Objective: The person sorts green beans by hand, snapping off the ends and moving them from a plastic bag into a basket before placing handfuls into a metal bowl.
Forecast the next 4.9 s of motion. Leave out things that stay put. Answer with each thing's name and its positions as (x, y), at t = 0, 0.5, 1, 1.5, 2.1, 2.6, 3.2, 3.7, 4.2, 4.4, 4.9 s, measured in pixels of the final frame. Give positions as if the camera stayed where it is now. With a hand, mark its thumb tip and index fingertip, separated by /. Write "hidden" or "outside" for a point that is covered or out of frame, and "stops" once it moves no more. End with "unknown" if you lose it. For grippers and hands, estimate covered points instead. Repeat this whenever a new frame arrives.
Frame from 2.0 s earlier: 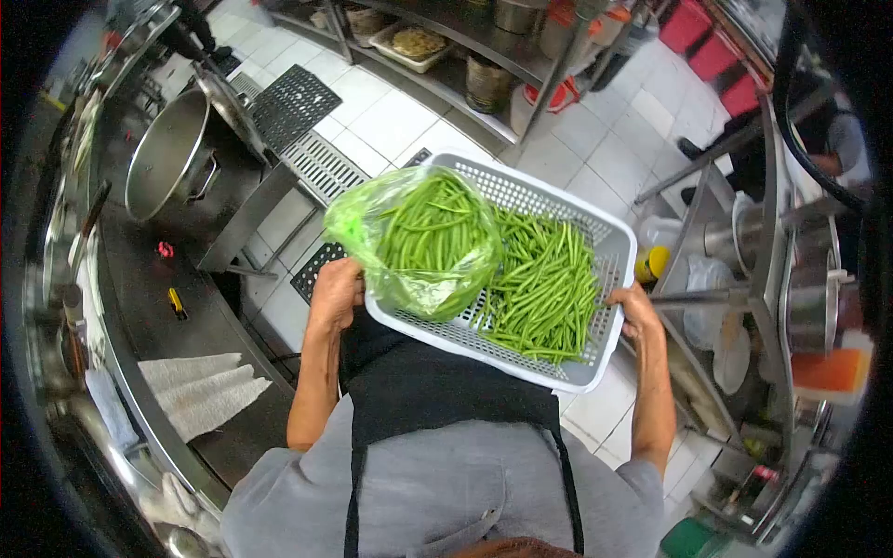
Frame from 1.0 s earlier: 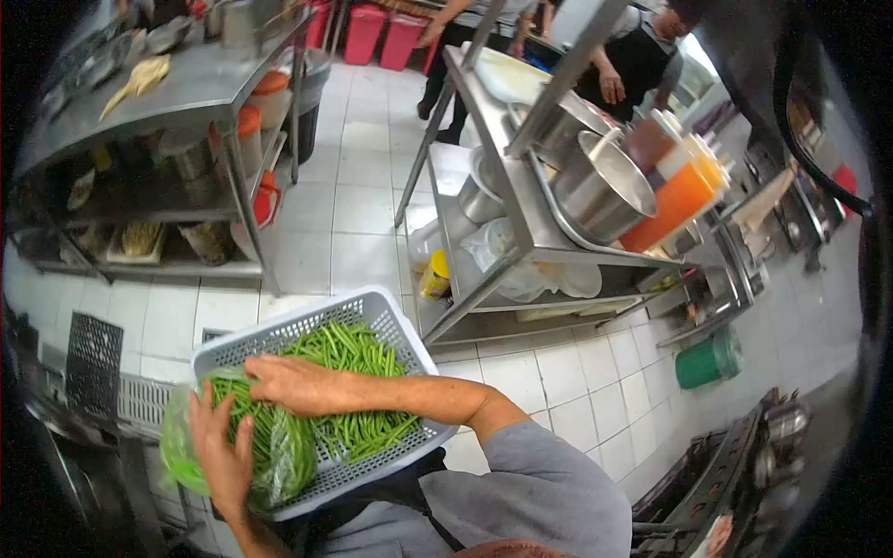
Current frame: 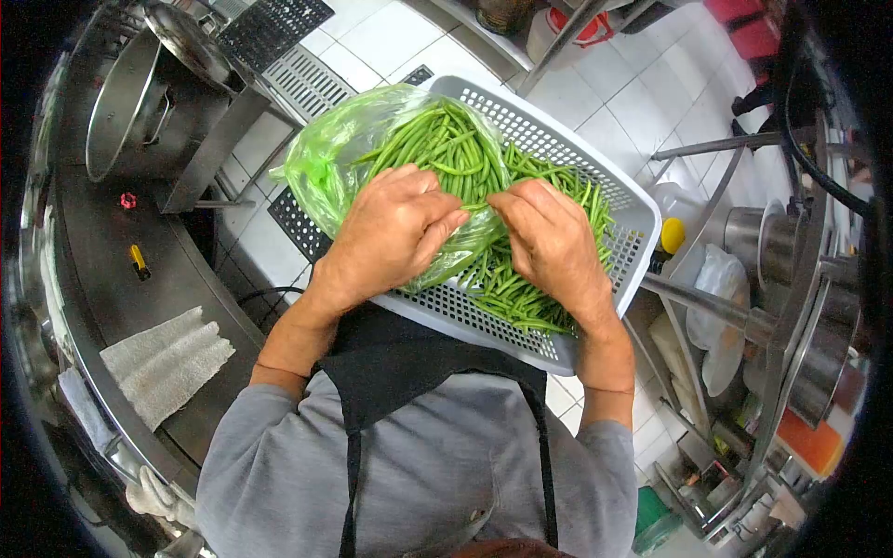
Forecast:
single green bean: (472, 206) (440, 165) (433, 164) (463, 184) hidden hidden hidden hidden hidden hidden hidden
single green bean: hidden hidden hidden hidden hidden hidden (531, 313) (537, 308) (533, 314) (541, 308) (562, 291)
left hand: (459, 220)/(452, 210) (444, 185)/(451, 177) (424, 162)/(431, 144) (443, 179)/(448, 156) (451, 174)/(460, 156) (465, 201)/(478, 196) (528, 315)/(524, 310) (526, 308)/(525, 303) (537, 316)/(524, 309) (542, 307)/(527, 306) (569, 290)/(566, 279)
right hand: (508, 217)/(503, 204) (596, 153)/(587, 139) (489, 201)/(459, 218) (530, 209)/(506, 222) (610, 214)/(592, 214) (593, 282)/(583, 277) (539, 320)/(537, 307) (548, 320)/(545, 310) (550, 316)/(547, 318) (575, 314)/(571, 309) (581, 310)/(571, 308)

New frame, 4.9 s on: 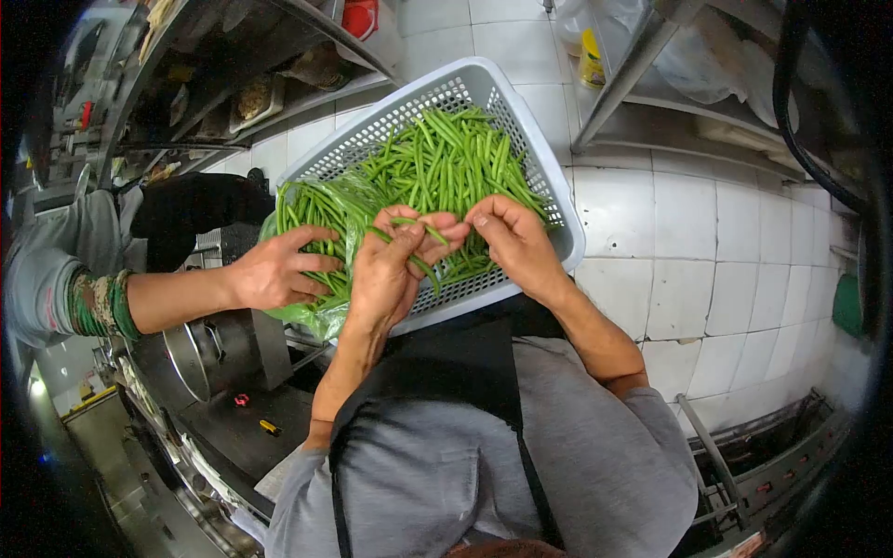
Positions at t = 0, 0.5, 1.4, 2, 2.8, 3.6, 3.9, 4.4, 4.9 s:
single green bean: (423, 227) (433, 205) hidden hidden hidden hidden hidden hidden hidden
single green bean: hidden hidden hidden (341, 218) (305, 227) (295, 245) (295, 247) (329, 239) hidden
left hand: (421, 222)/(423, 214) (425, 199)/(421, 192) (389, 230)/(380, 221) (347, 232)/(343, 221) (304, 243)/(297, 234) (262, 229)/(267, 229) (263, 236)/(274, 233) (309, 236)/(320, 236) (245, 247)/(285, 268)
right hand: (476, 217)/(469, 224) (457, 241)/(461, 234) (452, 245)/(457, 246) (363, 227)/(364, 214) (339, 215)/(327, 212) (332, 250)/(351, 268) (336, 244)/(345, 261) (362, 229)/(377, 230) (365, 179)/(356, 189)

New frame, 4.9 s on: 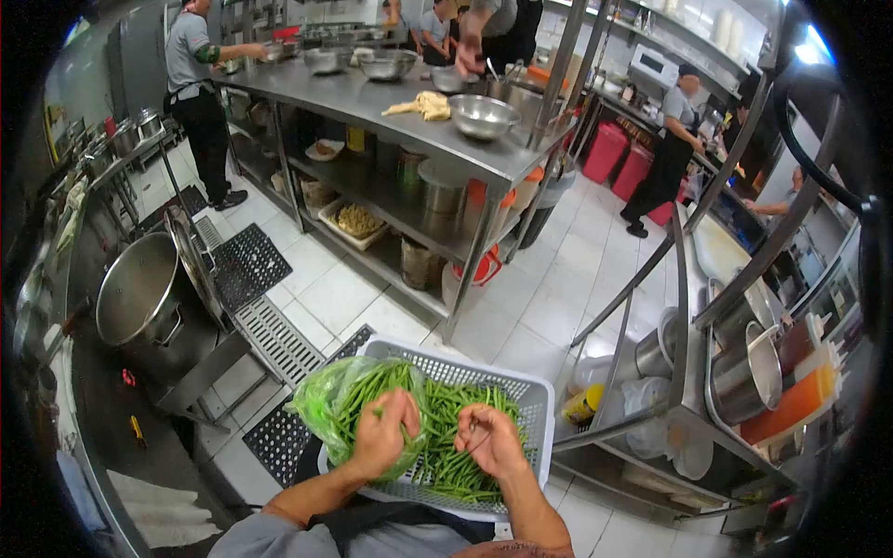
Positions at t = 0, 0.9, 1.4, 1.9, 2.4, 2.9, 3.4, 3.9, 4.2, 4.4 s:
left hand: (398, 389)/(405, 424) (417, 410)/(367, 391) (387, 403)/(364, 394) (376, 406)/(367, 401) (375, 404)/(366, 395) (376, 399)/(368, 390) (371, 402)/(363, 390) (365, 385)/(356, 388) (444, 259)/(435, 225) (471, 206)/(462, 176)
right hand: (476, 414)/(468, 415) (439, 412)/(440, 412) (433, 416)/(442, 420) (404, 409)/(410, 418) (391, 399)/(404, 403) (387, 402)/(399, 404) (385, 402)/(398, 400) (392, 396)/(404, 401) (386, 402)/(399, 403) (387, 404)/(401, 405)

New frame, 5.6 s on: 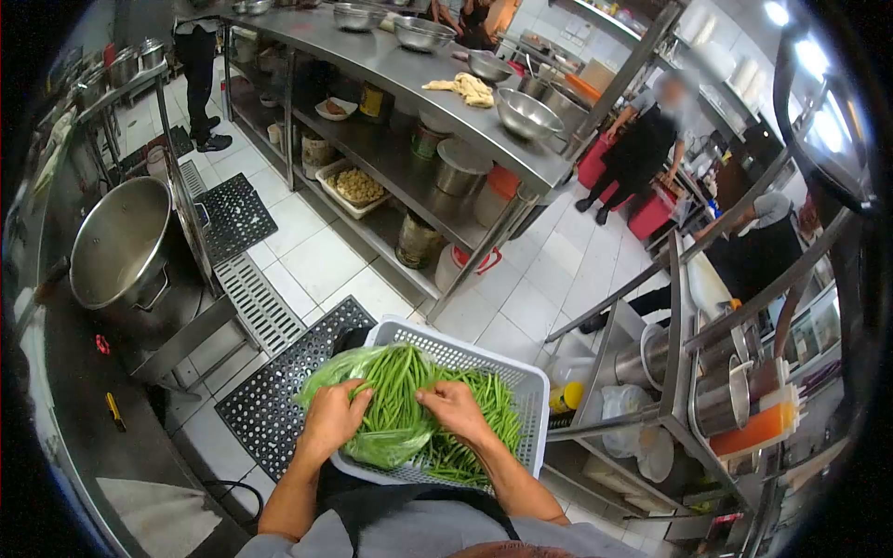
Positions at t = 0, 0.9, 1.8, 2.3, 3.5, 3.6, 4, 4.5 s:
left hand: (369, 393)/(361, 385) (364, 393)/(363, 387) (348, 371)/(355, 381) (385, 383)/(367, 383) (400, 395)/(372, 391) (406, 395)/(370, 386) (407, 404)/(368, 390) (402, 408)/(368, 382)
right hand: (414, 396)/(421, 405) (542, 100)/(549, 100) (479, 365)/(471, 367) (472, 381)/(467, 383) (455, 395)/(450, 396) (451, 398)/(447, 396) (526, 318)/(524, 291) (604, 163)/(610, 125)

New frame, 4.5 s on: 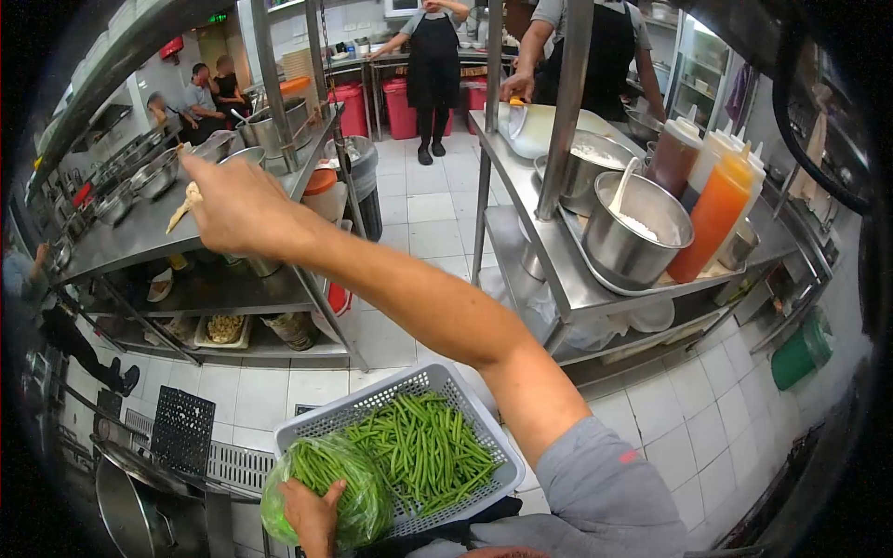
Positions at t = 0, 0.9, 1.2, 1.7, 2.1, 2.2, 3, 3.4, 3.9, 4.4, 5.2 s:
large bunch of green beans: hidden hidden (318, 474) (290, 492) (256, 480) (248, 473) (155, 150) (230, 166) (231, 168) hidden hidden
left hand: (339, 487)/(299, 486) (331, 487)/(304, 480) (339, 490)/(310, 480) (308, 493)/(282, 482) (244, 470)/(244, 463) (233, 462)/(238, 455) (140, 123)/(155, 124) (249, 155)/(234, 159) (248, 134)/(226, 145) unknown
right hand: (204, 209)/(195, 167) (369, 420)/(360, 407) (368, 418)/(361, 406) (376, 404)/(370, 400) (372, 405)/(367, 397) (373, 408)/(369, 400) (372, 433)/(367, 427) (372, 434)/(366, 426) (373, 423)/(368, 416) unknown

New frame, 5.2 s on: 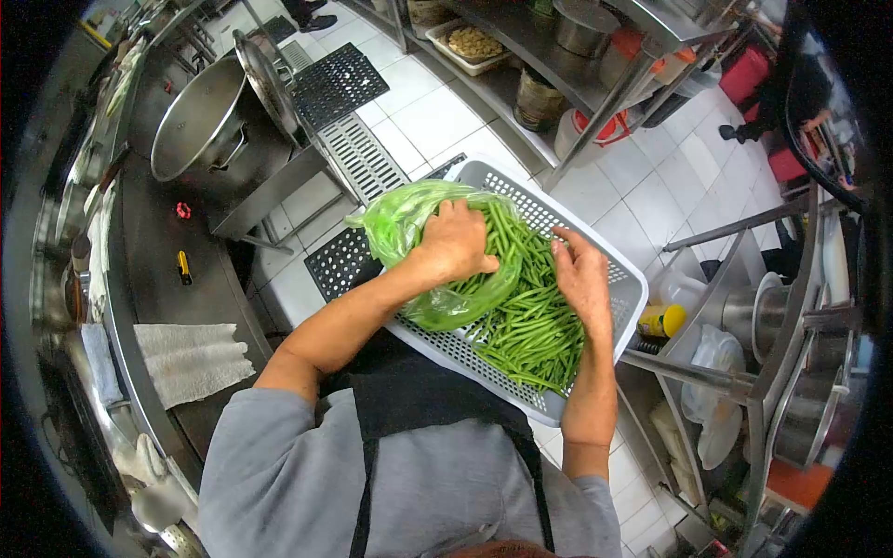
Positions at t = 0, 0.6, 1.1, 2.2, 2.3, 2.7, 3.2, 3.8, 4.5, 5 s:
green plastic bag of beans: (444, 254) (434, 254) (441, 253) (442, 256) (443, 257) (450, 255) (458, 250) (462, 242) (459, 241) hidden
small bunch of green beans: hidden hidden hidden (441, 227) (433, 212) (388, 177) outside outside outside hidden
left hand: (491, 263)/(468, 221) (478, 235)/(455, 228) (485, 259)/(465, 220) (454, 238)/(459, 226) (447, 224)/(448, 218) (394, 156)/(390, 142) outside outside outside unknown
right hand: (557, 243)/(558, 231) (474, 279)/(490, 278) (512, 253)/(528, 246) (513, 252)/(521, 246) (508, 254)/(515, 250) (512, 258)/(510, 261) (532, 263)/(528, 270) (519, 262)/(518, 268) (530, 253)/(530, 259) unknown

